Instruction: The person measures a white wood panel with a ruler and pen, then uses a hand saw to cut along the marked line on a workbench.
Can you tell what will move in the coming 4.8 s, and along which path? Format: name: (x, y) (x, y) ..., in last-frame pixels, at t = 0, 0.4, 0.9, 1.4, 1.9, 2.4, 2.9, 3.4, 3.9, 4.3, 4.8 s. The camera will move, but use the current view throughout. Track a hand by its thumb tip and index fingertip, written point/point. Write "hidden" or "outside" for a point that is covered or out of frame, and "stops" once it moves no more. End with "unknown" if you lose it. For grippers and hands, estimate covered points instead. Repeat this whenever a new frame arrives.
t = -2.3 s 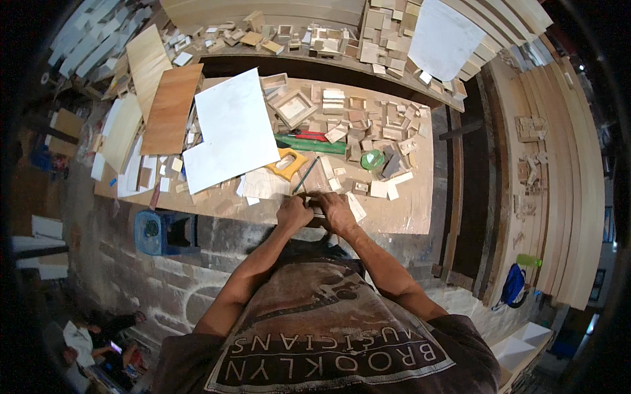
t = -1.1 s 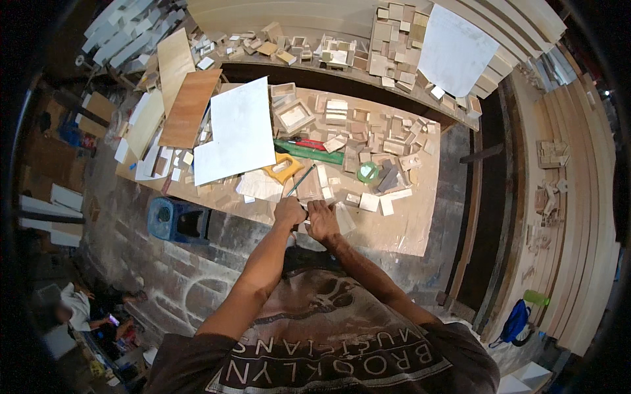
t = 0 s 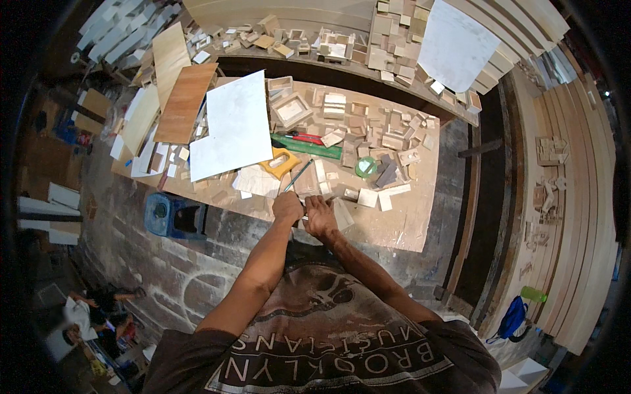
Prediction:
left hand: (297, 206)/(292, 203) (299, 204)/(293, 205) (298, 205)/(293, 206) (296, 206)/(292, 206) (298, 210)/(293, 206) (295, 217)/(303, 194) (298, 216)/(306, 197) stops
right hand: (305, 220)/(307, 203) (305, 219)/(307, 202) (305, 216)/(309, 202) (305, 216)/(309, 201) (306, 218)/(309, 196) (302, 222)/(308, 197) (308, 221)/(311, 198) (312, 223)/(313, 198) (320, 225)/(336, 196) (316, 225)/(321, 202) (316, 223)/(320, 202)

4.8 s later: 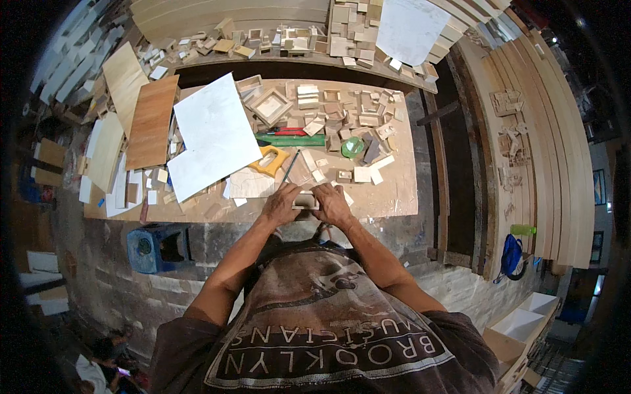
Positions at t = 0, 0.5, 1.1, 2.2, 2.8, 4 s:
white L-shaped panel: (213, 137) (213, 137) (213, 137) (213, 137) (213, 137) (221, 101)
small open wooden box frame: (306, 200) (307, 201) (302, 199) (305, 203) hidden (323, 202)
flat pale rectangular wood piece: (345, 196) (333, 195) (324, 197) (340, 205) (345, 207) hidden
right hand: (314, 213)/(313, 192) (338, 212)/(342, 194) (336, 213)/(321, 197) (341, 218)/(344, 201) (262, 168)/(272, 147) (293, 122)/(293, 115)

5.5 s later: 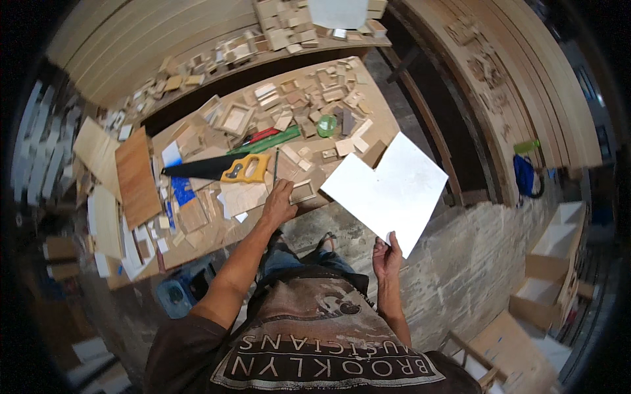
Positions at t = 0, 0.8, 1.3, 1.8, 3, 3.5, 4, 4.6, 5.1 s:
white L-shaped panel: (387, 194) (364, 220) stops
dark green pencil: (275, 167) (275, 167) (275, 167) (275, 167) (275, 167) (275, 167) (275, 167) (275, 167) (281, 179)
left hand: (294, 205)/(293, 186) (302, 204)/(301, 179) (302, 203)/(302, 178) (301, 203)/(302, 180) (302, 205)/(311, 183) (301, 204)/(312, 184) (302, 205)/(312, 185) (303, 201)/(306, 184) (303, 202)/(307, 183)
right hand: (392, 232)/(388, 232) (340, 250)/(336, 245) (340, 249)/(339, 244) (339, 250)/(337, 246) (338, 250)/(335, 246) (337, 250)/(335, 247) (335, 255)/(330, 247) (290, 175)/(296, 176) (292, 160)/(299, 160)

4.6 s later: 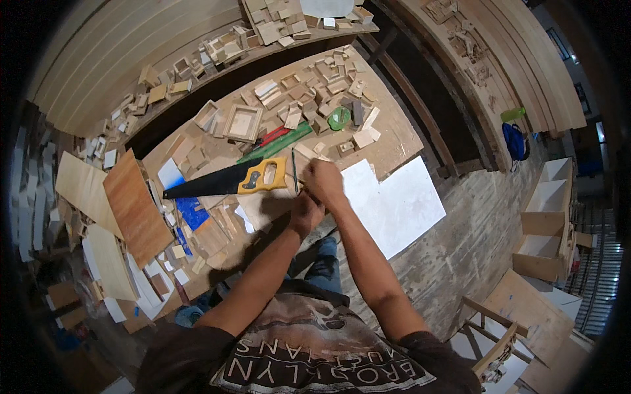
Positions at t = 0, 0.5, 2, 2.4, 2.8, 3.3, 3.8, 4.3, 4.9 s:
dark green pencil: (295, 170) (299, 181) (352, 209) (353, 209) (353, 209) (353, 209) (352, 210) (352, 209) (398, 237)
right hand: (308, 175)/(313, 175) (305, 159)/(312, 158) (337, 202)/(337, 203) (338, 202)/(338, 203) (338, 202)/(338, 202) (338, 202)/(339, 202) (338, 202)/(338, 202) (338, 202)/(339, 202) (397, 220)/(399, 214)

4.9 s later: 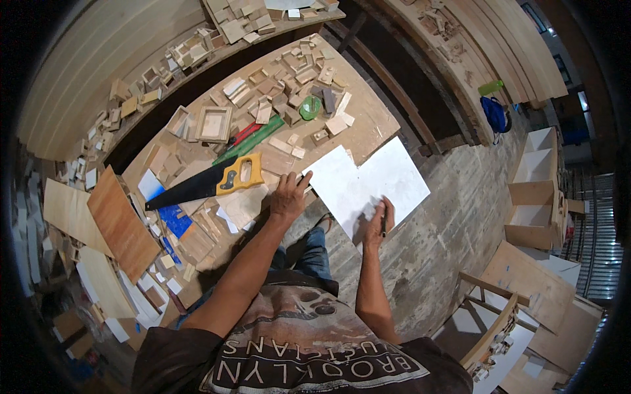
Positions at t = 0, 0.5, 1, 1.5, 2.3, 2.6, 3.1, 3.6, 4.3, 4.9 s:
white L-shaped panel: (369, 189) (366, 192) (410, 194) (417, 168) (323, 130) (229, 224) (215, 286) (252, 315) (256, 303) (235, 293)
dark green pencil: (384, 221) (392, 239) (428, 250) (447, 220) (389, 192) (385, 181) (332, 153) hidden hidden hidden
green plastic ruler: (251, 140) (251, 140) (251, 140) (251, 140) (251, 140) (251, 140) (251, 140) (251, 140) (239, 150) (243, 147)
left hand: (303, 194)/(310, 173) (304, 196)/(308, 169) (303, 195)/(298, 164) (301, 200)/(282, 174) (243, 195)/(242, 181) (168, 273)/(166, 266) (150, 291)/(154, 289) (191, 307)/(194, 306) (195, 307)/(198, 308) (169, 287)/(173, 290)
right hand: (381, 204)/(383, 198) (384, 221)/(385, 221) (423, 228)/(420, 224) (439, 200)/(436, 193) (368, 196)/(360, 184) (368, 179)/(355, 180) (330, 155)/(329, 152) (264, 135)/(261, 133) (265, 135)/(257, 128) (271, 132)/(264, 122)

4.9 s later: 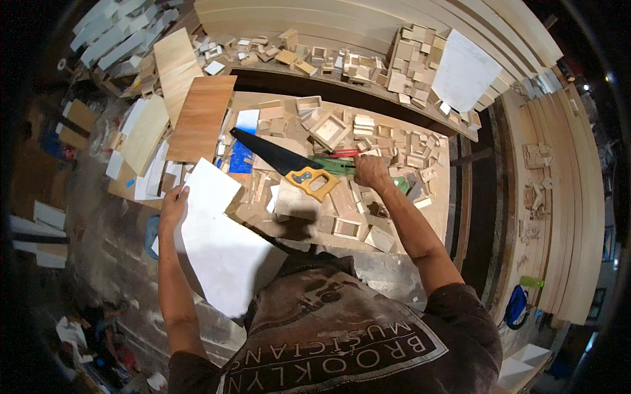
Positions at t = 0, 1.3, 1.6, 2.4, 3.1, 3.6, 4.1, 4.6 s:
white L-shaped panel: (222, 244) (220, 208) (216, 211) (209, 220) stops
dark green pencil: hidden (245, 197) (239, 201) (233, 206) (234, 206) (241, 207) stops
green plastic ruler: (334, 166) (217, 166) (208, 172) (199, 180) stops
left hand: (187, 189)/(186, 194) (212, 146)/(211, 136) (205, 154)/(203, 143) (195, 162)/(191, 149) stops
right hand: (358, 175)/(360, 164) (244, 202)/(249, 173) (237, 205)/(242, 177) (229, 211)/(233, 181) (230, 211)/(234, 181) (236, 214)/(246, 186) stops

